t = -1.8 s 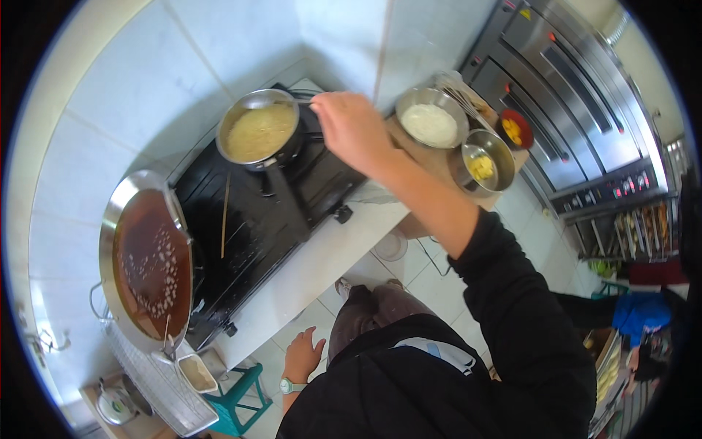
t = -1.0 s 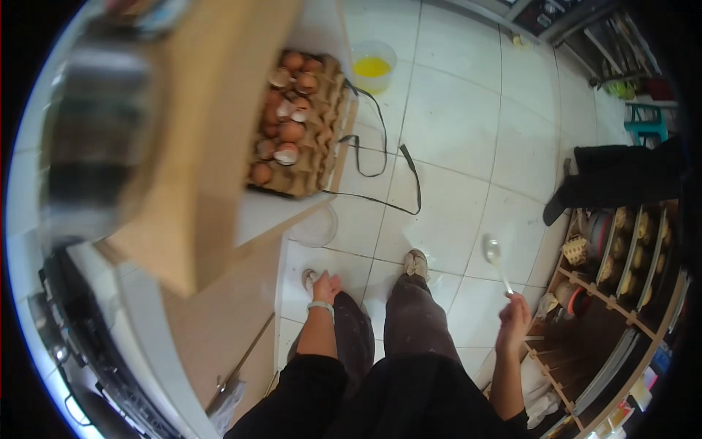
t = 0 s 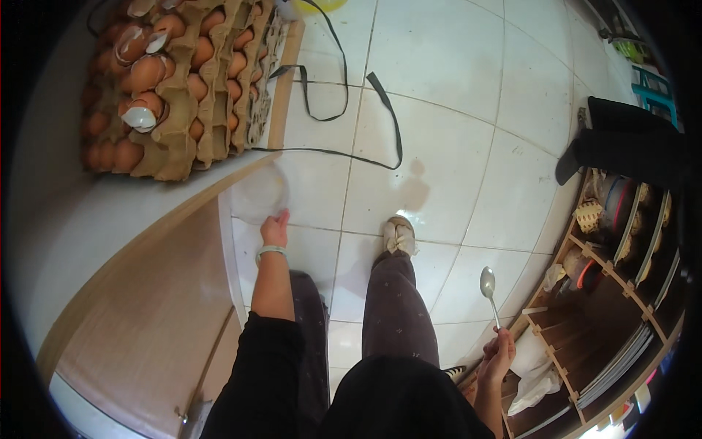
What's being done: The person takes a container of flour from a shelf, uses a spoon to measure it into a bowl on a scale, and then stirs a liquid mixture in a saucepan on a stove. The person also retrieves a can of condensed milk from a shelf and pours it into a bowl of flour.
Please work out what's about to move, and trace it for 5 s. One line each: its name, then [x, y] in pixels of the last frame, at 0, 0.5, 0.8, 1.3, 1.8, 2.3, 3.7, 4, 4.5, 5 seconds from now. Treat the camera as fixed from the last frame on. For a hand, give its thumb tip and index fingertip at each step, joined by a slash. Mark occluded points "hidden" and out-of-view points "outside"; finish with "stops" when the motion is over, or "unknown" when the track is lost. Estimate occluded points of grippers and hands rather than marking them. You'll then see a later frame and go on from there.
metal spoon: [493, 299] [525, 299] [546, 299] [626, 269] hidden hidden hidden hidden hidden hidden
clear round plastic lid: [260, 194] [337, 111] [137, 50] hidden hidden hidden hidden hidden hidden hidden
left hand: [289, 213]/[287, 213] [333, 195]/[330, 183] [173, 83]/[191, 74] [288, 252]/[284, 231] [253, 386]/[259, 380] [266, 411]/[271, 404] [276, 398]/[282, 389] [334, 378]/[346, 376] [308, 382]/[314, 374] [332, 375]/[338, 370]
right hand: [506, 330]/[499, 329] [532, 336]/[522, 334] [551, 338]/[542, 336] [627, 332]/[614, 328] unknown

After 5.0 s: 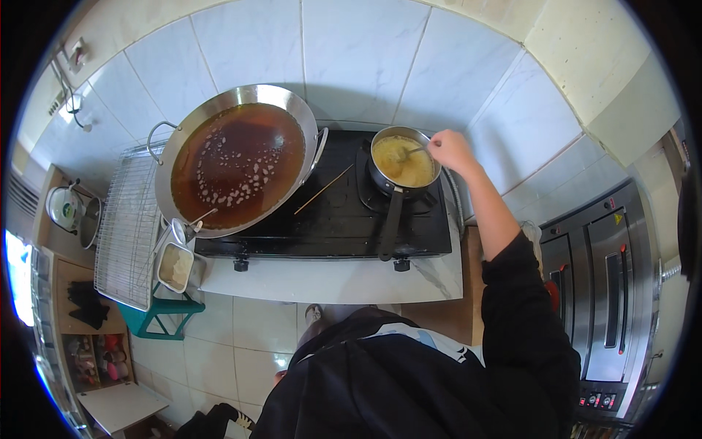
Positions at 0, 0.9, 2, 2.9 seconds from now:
right hand: [433, 146]/[436, 148] [434, 140]/[439, 143] [424, 142]/[419, 140] [436, 140]/[433, 141]

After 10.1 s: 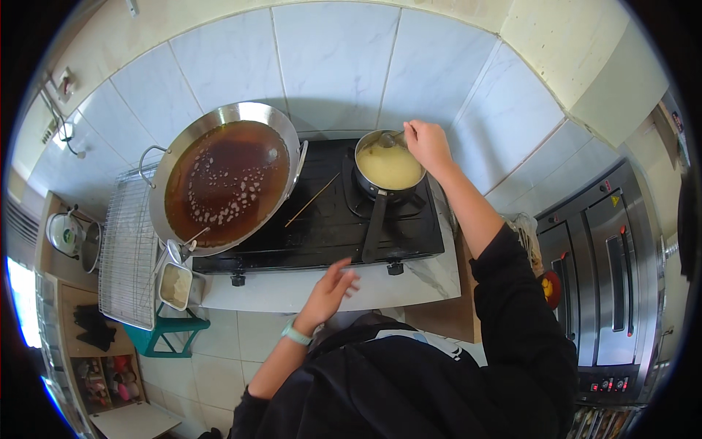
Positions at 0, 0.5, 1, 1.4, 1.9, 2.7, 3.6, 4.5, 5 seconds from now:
metal spoon: [396, 135] [382, 140] [390, 177] [370, 151] [384, 139] [414, 154] [397, 136] [416, 167] [409, 173]
left hand: [349, 272]/[351, 262] [377, 241]/[372, 225] [376, 242]/[372, 227] [377, 242]/[371, 229] [377, 244]/[374, 229] [380, 237]/[385, 242] [380, 233]/[385, 239] stops
right hand: [403, 123]/[411, 134] [385, 127]/[394, 135] [400, 170]/[397, 171] [377, 141]/[383, 145] [387, 129]/[393, 136] [420, 145]/[426, 144] [411, 126]/[413, 125] [429, 151]/[427, 155] [419, 163]/[419, 170]

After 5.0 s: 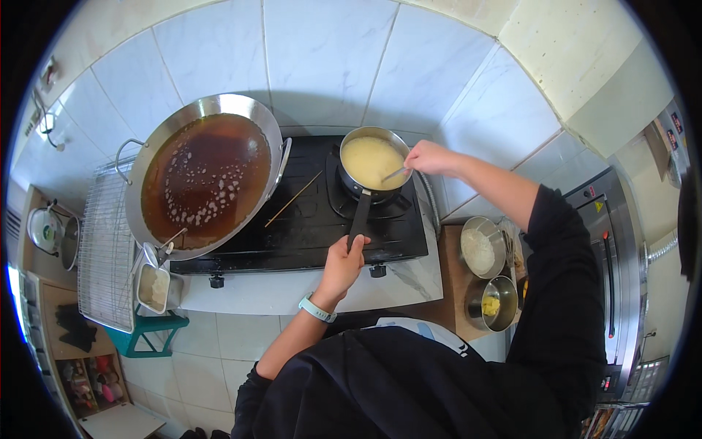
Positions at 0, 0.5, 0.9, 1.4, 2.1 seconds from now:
metal spoon: [395, 172] [384, 175] [384, 151] [385, 166] [401, 163]
left hand: [362, 232]/[367, 239] [357, 235]/[363, 241] [354, 234]/[360, 240] [348, 235]/[355, 243] [381, 275]/[382, 282]
right hand: [406, 163]/[405, 169] [402, 163]/[405, 169] [404, 145]/[403, 149] [405, 149]/[403, 153] [410, 144]/[412, 146]

